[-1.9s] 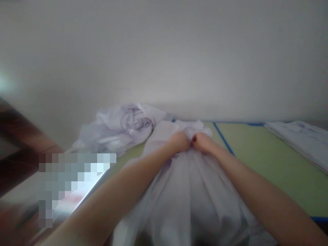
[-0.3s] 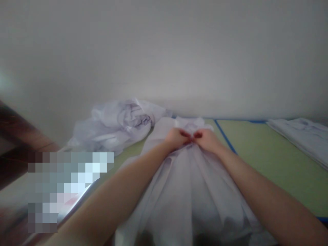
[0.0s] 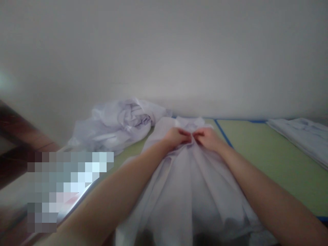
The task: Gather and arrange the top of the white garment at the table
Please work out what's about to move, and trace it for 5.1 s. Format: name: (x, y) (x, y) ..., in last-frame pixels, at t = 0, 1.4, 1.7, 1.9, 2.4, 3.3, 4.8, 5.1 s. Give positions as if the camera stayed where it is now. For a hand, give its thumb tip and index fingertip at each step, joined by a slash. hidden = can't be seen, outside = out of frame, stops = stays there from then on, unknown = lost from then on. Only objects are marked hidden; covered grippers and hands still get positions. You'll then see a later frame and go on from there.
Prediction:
white long-sleeved shirt: (189, 179) (188, 178) (189, 178) (189, 179) (189, 180) (191, 186) stops
right hand: (196, 138)/(191, 139) (192, 136)/(193, 138) (195, 137)/(195, 139) (195, 139)/(196, 141) (198, 154)/(204, 150) (217, 159)/(219, 160) (198, 163)/(200, 166) (198, 164)/(199, 166)

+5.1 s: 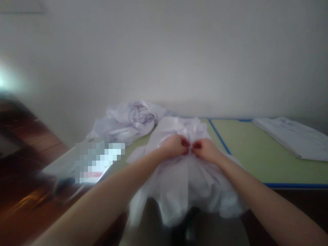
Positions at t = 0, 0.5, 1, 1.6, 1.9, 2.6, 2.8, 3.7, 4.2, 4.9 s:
left hand: (186, 151)/(188, 148) (188, 152)/(189, 151) (192, 149)/(189, 151) (190, 148)/(190, 149) (191, 148)/(191, 149) (190, 147)/(193, 148) (188, 146)/(190, 146) (162, 182)/(162, 174) (152, 190)/(157, 184) (181, 174)/(176, 176)
right hand: (193, 151)/(194, 152) (195, 150)/(191, 153) (191, 151)/(190, 152) (193, 149)/(193, 151) (194, 148)/(196, 150) (195, 148)/(196, 149) (194, 149)/(192, 149) (214, 166)/(220, 170) (225, 176)/(231, 181) (217, 179)/(221, 187)

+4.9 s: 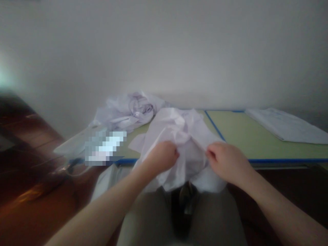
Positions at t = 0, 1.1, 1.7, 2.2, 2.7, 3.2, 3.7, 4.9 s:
left hand: (178, 152)/(174, 155) (189, 160)/(189, 167) (188, 161)/(189, 168) (187, 163)/(187, 169) (188, 162)/(187, 168) (190, 161)/(189, 168) (189, 162)/(190, 168) (173, 127)/(170, 127)
right hand: (209, 153)/(212, 159) (197, 161)/(195, 162) (195, 167)/(190, 165) (193, 164)/(191, 163) (192, 164)/(192, 163) (194, 165)/(192, 163) (192, 163)/(194, 168) (197, 146)/(195, 147)

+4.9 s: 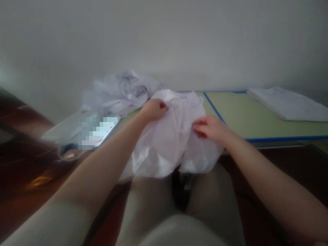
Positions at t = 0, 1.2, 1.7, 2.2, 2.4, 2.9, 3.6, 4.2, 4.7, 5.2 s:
white long-sleeved shirt: (178, 135) (181, 128) (180, 126) (176, 131) (175, 135) (177, 128) (174, 126) stops
right hand: (194, 128)/(192, 129) (204, 88)/(208, 91) (204, 65)/(209, 70) (195, 68)/(200, 67) (190, 81)/(197, 74) (176, 99)/(178, 96) (179, 132)/(179, 131) (172, 144)/(181, 135) (175, 145)/(176, 136) (184, 137)/(183, 139)

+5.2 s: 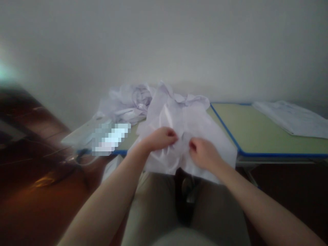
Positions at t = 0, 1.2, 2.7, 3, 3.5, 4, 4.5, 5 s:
left hand: (176, 140)/(175, 143) (176, 141)/(174, 145) (186, 143)/(185, 147) (186, 144)/(185, 148) (186, 145)/(185, 149) (184, 144)/(182, 149) (185, 141)/(183, 146) (179, 153)/(184, 151)
right hand: (192, 148)/(191, 149) (185, 138)/(187, 132) (192, 144)/(191, 147) (190, 147)/(189, 149) (189, 146)/(186, 146) (188, 145)/(187, 148) (189, 144)/(191, 147) (190, 145)/(191, 150)

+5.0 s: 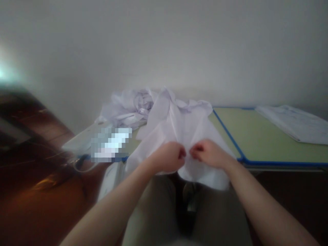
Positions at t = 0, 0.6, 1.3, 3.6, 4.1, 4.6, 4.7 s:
white long-sleeved shirt: (183, 140) (177, 152) (181, 142) hidden (193, 165) (190, 158) (189, 158)
left hand: (181, 160)/(185, 159) (160, 196)/(163, 192) (198, 118)/(199, 117) unknown
right hand: (192, 152)/(193, 157) (201, 113)/(209, 108) (196, 119)/(189, 116) unknown

